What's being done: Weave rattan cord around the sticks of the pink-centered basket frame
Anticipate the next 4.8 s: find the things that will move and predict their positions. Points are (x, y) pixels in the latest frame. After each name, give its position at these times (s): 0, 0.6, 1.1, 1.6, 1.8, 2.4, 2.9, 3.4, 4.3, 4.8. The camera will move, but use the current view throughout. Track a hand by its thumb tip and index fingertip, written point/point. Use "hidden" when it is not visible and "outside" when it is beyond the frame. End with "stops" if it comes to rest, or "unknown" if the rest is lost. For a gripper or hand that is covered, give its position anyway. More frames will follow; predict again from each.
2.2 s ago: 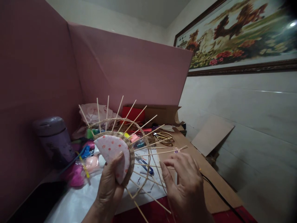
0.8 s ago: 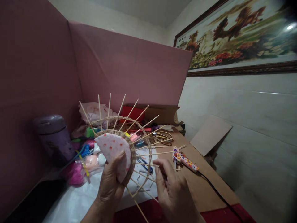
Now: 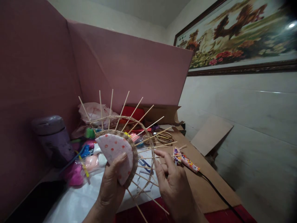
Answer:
rattan weaving cord: (155, 157) (153, 156) (153, 161) (154, 169) (153, 172) (156, 176) (165, 180) (151, 182) (151, 161) (151, 159)
right hand: (157, 161)/(153, 153) (156, 160)/(152, 148) (154, 166)/(151, 156) (157, 174)/(151, 171) (158, 178)/(153, 173) (162, 181)/(155, 174) (171, 179)/(166, 187) (151, 188)/(149, 191) (157, 169)/(151, 160) (154, 169)/(149, 159)

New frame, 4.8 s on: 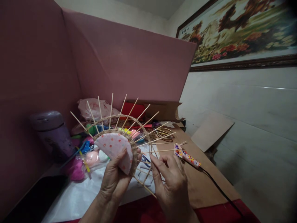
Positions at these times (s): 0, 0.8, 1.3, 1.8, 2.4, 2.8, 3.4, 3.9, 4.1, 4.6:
floral hot glue gun: (185, 155) (185, 155) (185, 155) (185, 155) (181, 153) (188, 151) (205, 147) (201, 171) (184, 167) (181, 164)
rattan weaving cord: (151, 155) (152, 154) (152, 154) (164, 180) stops
right hand: (155, 165)/(149, 155) (153, 162)/(151, 150) (154, 162)/(151, 152) (191, 152)/(189, 150) (188, 158)/(182, 150) unknown

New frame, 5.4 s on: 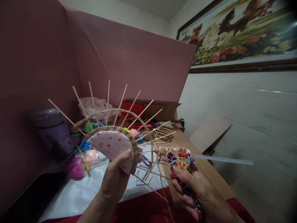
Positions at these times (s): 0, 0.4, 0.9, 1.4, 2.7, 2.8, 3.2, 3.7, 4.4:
floral hot glue gun: (179, 159) (179, 160) (179, 160) (180, 160) (195, 155) (212, 145) (200, 135) (174, 154) (185, 157)
rattan weaving cord: (161, 177) (161, 177) (161, 177) (161, 177) (161, 177) (161, 177) (161, 177) (161, 177) (157, 156)
right hand: (173, 165)/(176, 180) (174, 166)/(176, 178) (174, 166)/(174, 177) (175, 166)/(174, 178) (189, 161)/(191, 180) (208, 153)/(206, 166) (197, 139)/(199, 137) (179, 155)/(176, 152) (158, 157)/(158, 161)

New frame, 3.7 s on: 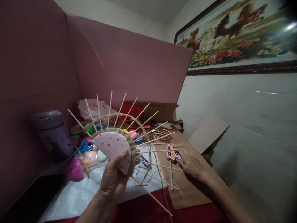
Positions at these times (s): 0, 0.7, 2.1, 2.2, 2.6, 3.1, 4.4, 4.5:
floral hot glue gun: (173, 154) (182, 157) stops
rattan weaving cord: (160, 175) (155, 156) (154, 152) stops
left hand: (128, 152)/(128, 147) (132, 151)/(136, 149) stops
right hand: (178, 155)/(175, 152) (156, 157)/(157, 161) (155, 154)/(154, 157) (155, 154)/(154, 157) (156, 154)/(154, 156) stops

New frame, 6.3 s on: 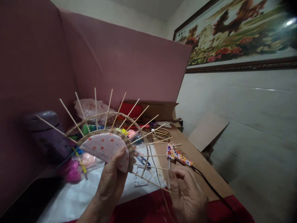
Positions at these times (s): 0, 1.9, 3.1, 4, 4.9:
pink-centered basket frame with sticks: (110, 142) (118, 147) (120, 147) (121, 148) (117, 146)
rattan weaving cord: (159, 177) (156, 192) (166, 198) (163, 170) hidden
left hand: (126, 149)/(127, 147) (133, 155)/(136, 151) (135, 156)/(137, 150) (137, 157)/(138, 154) (131, 154)/(130, 149)
right hand: (172, 175)/(172, 178) (159, 218)/(152, 211) (175, 175)/(170, 168) (168, 171)/(163, 161) unknown

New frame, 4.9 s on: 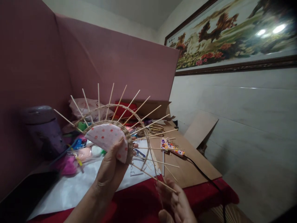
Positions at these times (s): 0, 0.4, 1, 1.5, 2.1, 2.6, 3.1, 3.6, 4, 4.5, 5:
pink-centered basket frame with sticks: (112, 133) (113, 135) (116, 138) (118, 138) (125, 138) (124, 138) (125, 139) (117, 138) stops
rattan weaving cord: hidden hidden (153, 180) (143, 181) (157, 171) (158, 171) (158, 170) (163, 165) (161, 164) stops
left hand: (125, 140)/(124, 137) (125, 140)/(125, 137) (126, 140)/(129, 137) (127, 141)/(131, 138) (135, 146)/(138, 139) (139, 150)/(147, 144) (137, 148)/(151, 147) (139, 151)/(151, 148) (138, 152)/(151, 148) stops

